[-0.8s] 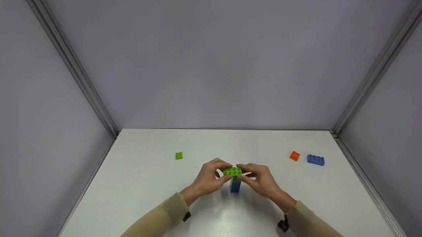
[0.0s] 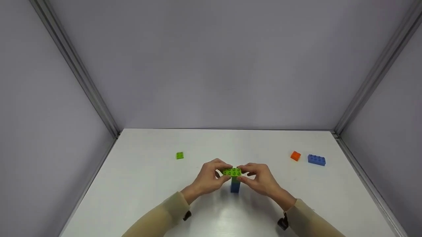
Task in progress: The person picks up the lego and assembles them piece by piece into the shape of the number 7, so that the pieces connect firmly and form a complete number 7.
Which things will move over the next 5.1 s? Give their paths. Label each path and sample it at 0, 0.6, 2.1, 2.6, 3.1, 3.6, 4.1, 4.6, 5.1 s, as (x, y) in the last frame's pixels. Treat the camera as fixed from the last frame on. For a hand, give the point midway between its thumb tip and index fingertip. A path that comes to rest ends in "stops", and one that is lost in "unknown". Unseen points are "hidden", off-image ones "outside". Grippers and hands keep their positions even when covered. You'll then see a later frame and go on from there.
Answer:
left hand: (233, 171) (233, 171) (219, 170) (212, 168) (201, 163) (191, 158) (184, 154) stops

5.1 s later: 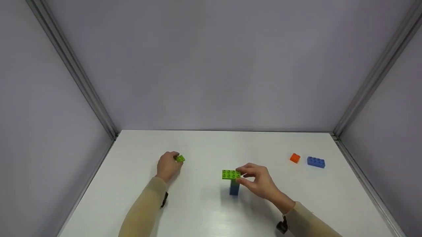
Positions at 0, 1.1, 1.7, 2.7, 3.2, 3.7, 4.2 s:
small square green lego plate: (180, 159) (183, 160) (191, 162) (200, 168) (204, 171) (209, 172) (211, 172)
left hand: (181, 157) (186, 158) (193, 160) (202, 167) (207, 169) (210, 170) (212, 171)

